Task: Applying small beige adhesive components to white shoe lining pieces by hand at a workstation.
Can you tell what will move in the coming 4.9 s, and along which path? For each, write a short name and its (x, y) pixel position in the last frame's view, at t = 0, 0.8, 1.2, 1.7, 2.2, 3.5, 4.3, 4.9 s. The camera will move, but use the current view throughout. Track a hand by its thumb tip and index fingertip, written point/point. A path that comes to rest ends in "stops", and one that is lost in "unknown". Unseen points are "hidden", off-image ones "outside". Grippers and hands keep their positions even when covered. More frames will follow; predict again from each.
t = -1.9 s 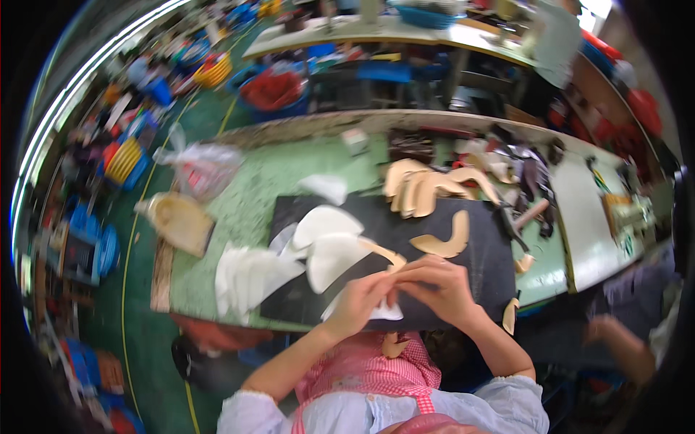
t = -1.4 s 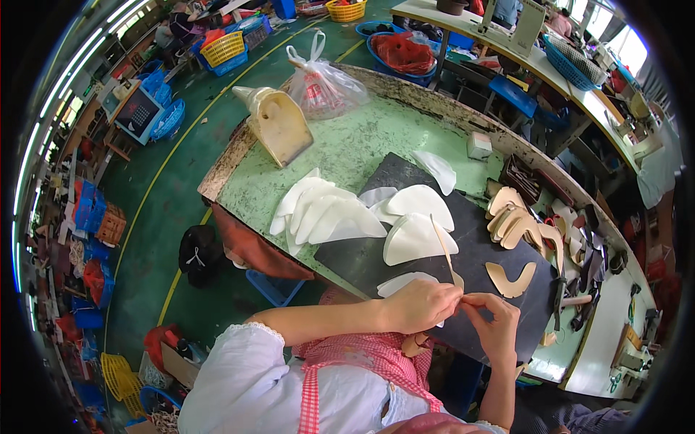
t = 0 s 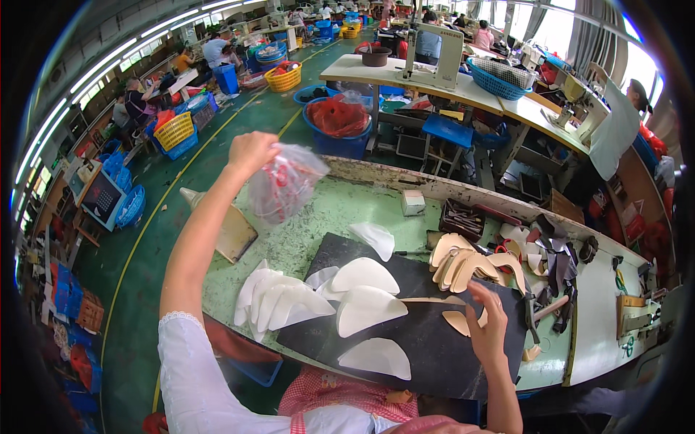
clear plastic bag with red print: (285, 184) (506, 320) (559, 314) (600, 331) (563, 352) stops
curved beige-backed white adhesive strip: (432, 301) (432, 301) (432, 301) (432, 301) (432, 301) hidden (401, 401) (353, 410)
left hand: (276, 151)/(270, 149) (514, 280)/(517, 272) (537, 281)/(559, 280) (390, 357)/(404, 359) (386, 391)/(406, 370) (401, 348)/(391, 349) (356, 390)/(383, 387) (328, 400)/(359, 406)
right hand: (471, 307)/(468, 293) (489, 294)/(504, 271) (573, 299)/(570, 298) (610, 319)/(616, 321) (483, 335)/(479, 318) (420, 336)/(417, 332) (455, 358)/(454, 365) (456, 405)/(460, 391)

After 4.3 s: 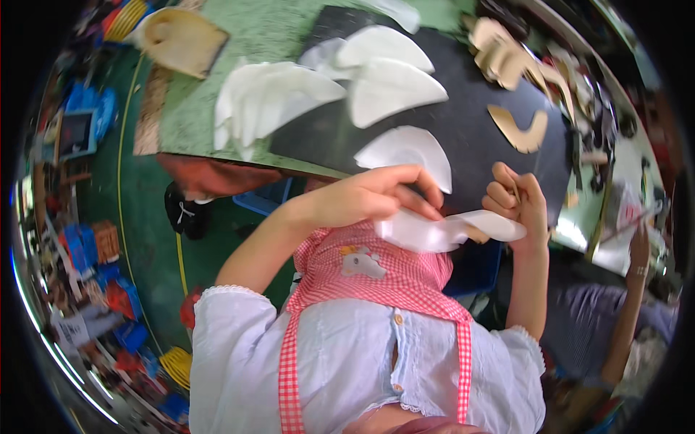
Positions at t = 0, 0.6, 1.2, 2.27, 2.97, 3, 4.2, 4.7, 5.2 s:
curved beige-backed white adhesive strip: (445, 231) (387, 243) (425, 181) (403, 153) hidden hidden hidden hidden hidden
curved beige-backed white adhesive strip: (523, 139) (523, 139) (523, 139) (523, 139) (539, 135) (536, 131) (468, 163) (413, 220) (421, 234)
white half-moon shoe lining piece: (408, 154) (408, 154) (408, 154) (399, 166) (280, 116) stops
white half-moon shoe lining piece: hidden (400, 94) (400, 94) (400, 94) (433, 121) (429, 129) (414, 143) stops
left hand: (394, 216)/(430, 209) (353, 234)/(395, 239) (377, 128)/(394, 159) (374, 150)/(356, 144) (420, 163)/(428, 121) (414, 169)/(427, 130) (457, 215)/(452, 211) (370, 214)/(414, 219) (373, 240)/(419, 242)
right hand: (517, 180)/(515, 191) (500, 246)/(506, 228) (455, 191)/(457, 190) (430, 159)/(434, 151) (522, 129)/(522, 120) (522, 131)/(523, 120) (483, 204)/(480, 197) (470, 240)/(484, 188) (446, 204)/(445, 188)

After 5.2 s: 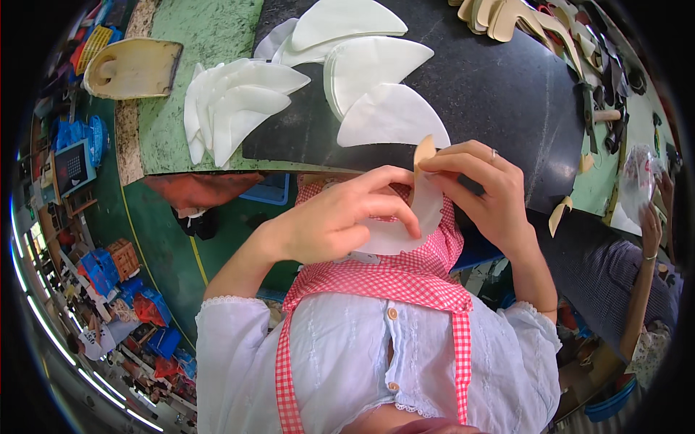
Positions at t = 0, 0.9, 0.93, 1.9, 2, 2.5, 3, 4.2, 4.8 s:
curved beige-backed white adhesive strip: (413, 222) (401, 224) (399, 226) (408, 142) (404, 127) (394, 99) (433, 101) hidden hidden
small bunch of curved beige strips: hidden hidden hidden hidden hidden hidden hidden (508, 17) (557, 42)
white half-moon shoe lining piece: (392, 117) (392, 117) (392, 117) (392, 117) (392, 117) (396, 123) (428, 120) (325, 106) (432, 140)
left hand: (354, 240)/(409, 235) (338, 247)/(374, 241) (336, 249)/(370, 243) (359, 130)/(371, 144) (371, 140)/(364, 142) (369, 115)/(353, 115) (399, 133)/(396, 85) (359, 107)/(347, 101) (406, 197)/(429, 150)
right hand: (437, 185)/(434, 167) (508, 177)/(499, 176) (506, 187)/(497, 187) (452, 151)/(459, 147) (441, 136)/(451, 133) (424, 110)/(436, 110) (471, 123)/(483, 119) (530, 44)/(531, 18) (559, 55)/(563, 54)

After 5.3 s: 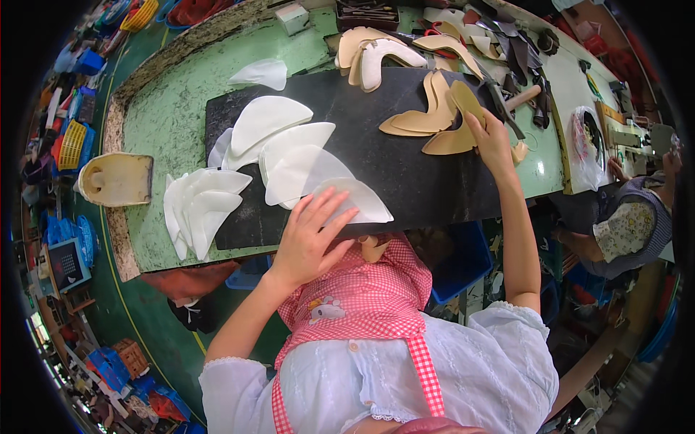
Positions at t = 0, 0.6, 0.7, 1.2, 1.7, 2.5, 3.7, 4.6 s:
curved beige-backed white adhesive strip: (465, 130) (452, 132) (448, 139) (344, 161) (343, 164) (348, 243) (354, 284) (339, 189)
white half-moon shoe lining piece: (354, 202) (333, 203) (333, 203) (333, 203) (333, 203) (333, 203) (333, 203) (338, 206)
left hand: (345, 243)/(355, 210) (377, 190)/(383, 190) (392, 191)/(390, 198) (378, 186)/(384, 202) (378, 194)/(372, 199) (306, 245)/(346, 237) (316, 288)/(361, 273) (321, 202)/(316, 192)
right hand: (465, 113)/(468, 110) (464, 111)/(462, 117) (451, 117)/(451, 126) (396, 185)/(391, 173) (386, 205)/(392, 190) (463, 202)/(464, 195) (400, 279)/(400, 246) (365, 194)/(377, 195)

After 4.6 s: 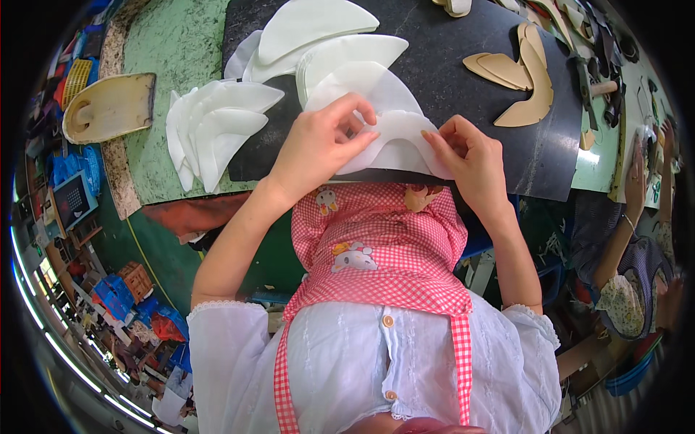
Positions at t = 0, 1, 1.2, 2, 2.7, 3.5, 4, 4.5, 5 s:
curved beige-backed white adhesive strip: (536, 98) (541, 98) (529, 91) (601, 94) (437, 73) (407, 224) (428, 223) (406, 208) (385, 128)
white half-moon shoe lining piece: (393, 146) (230, 138) stops
white half-moon shoe lining piece: (364, 87) (364, 87) (391, 118) (382, 152) stops
left hand: (371, 138)/(367, 124) (345, 108)/(332, 56) (379, 147)/(380, 96) (487, 160)/(498, 126) (453, 144)/(449, 135) (352, 213)/(401, 197) (373, 229)/(417, 210) (340, 188)/(390, 175) (352, 143)/(340, 148)
right hand: (427, 138)/(439, 141) (510, 112)/(517, 102) (494, 114)/(495, 107) (608, 135)/(603, 127) (469, 146)/(469, 133) (530, 161)/(531, 162) (461, 203)/(476, 188) (449, 212)/(457, 194) (423, 138)/(431, 135)

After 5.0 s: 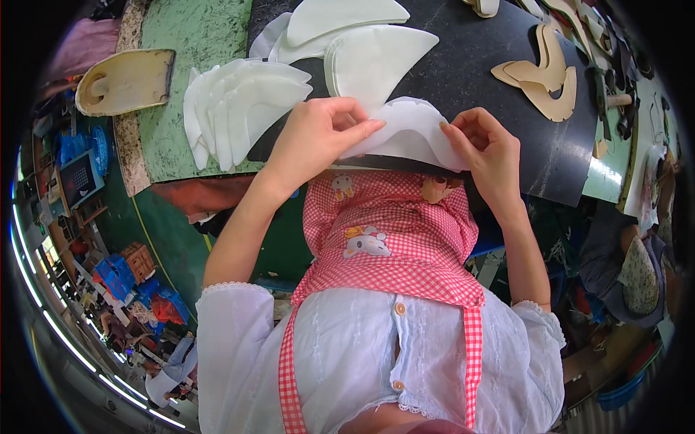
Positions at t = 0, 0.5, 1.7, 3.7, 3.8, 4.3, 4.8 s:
curved beige-backed white adhesive strip: (556, 106) (556, 106) (556, 106) (495, 140) (507, 179) (437, 219) (417, 158)
white half-moon shoe lining piece: (407, 136) (407, 144) (398, 94) (409, 116) stops
left hand: (377, 129)/(364, 133) (381, 125)/(360, 123) (388, 132)/(359, 146) (520, 221)/(484, 214) (481, 216)/(483, 207) (362, 227)/(418, 220) (361, 128)/(377, 148)
right hand: (446, 130)/(454, 127) (443, 133)/(451, 128) (508, 116)/(514, 98) (516, 190)/(518, 183) (524, 189)/(515, 184) (520, 208)/(522, 173) (471, 166)/(474, 164)

